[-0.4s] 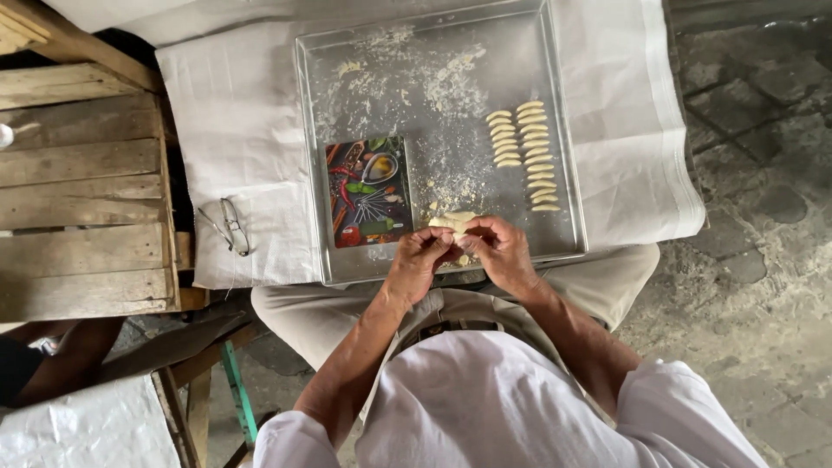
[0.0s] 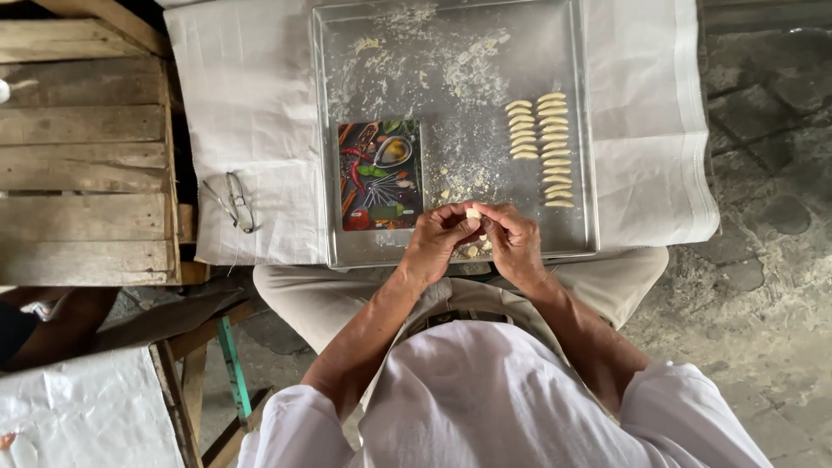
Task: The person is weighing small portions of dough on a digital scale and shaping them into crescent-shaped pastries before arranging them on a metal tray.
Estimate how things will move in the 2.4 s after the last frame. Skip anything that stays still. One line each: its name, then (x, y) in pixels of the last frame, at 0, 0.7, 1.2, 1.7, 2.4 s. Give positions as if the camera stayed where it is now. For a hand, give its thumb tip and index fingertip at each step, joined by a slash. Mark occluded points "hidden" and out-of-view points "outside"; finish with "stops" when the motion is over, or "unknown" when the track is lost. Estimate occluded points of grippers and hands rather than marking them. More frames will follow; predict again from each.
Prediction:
small piece of pale dough: (473, 213) (480, 215) (490, 217) (473, 231) (466, 238)
left hand: (480, 217)/(481, 207) (477, 218)/(482, 213) (480, 226)/(487, 218) (474, 226)/(485, 225) (468, 223)/(475, 243)
right hand: (483, 216)/(477, 207) (488, 217)/(484, 211) (495, 218)/(492, 217) (476, 229)/(471, 219) (468, 240)/(467, 227)

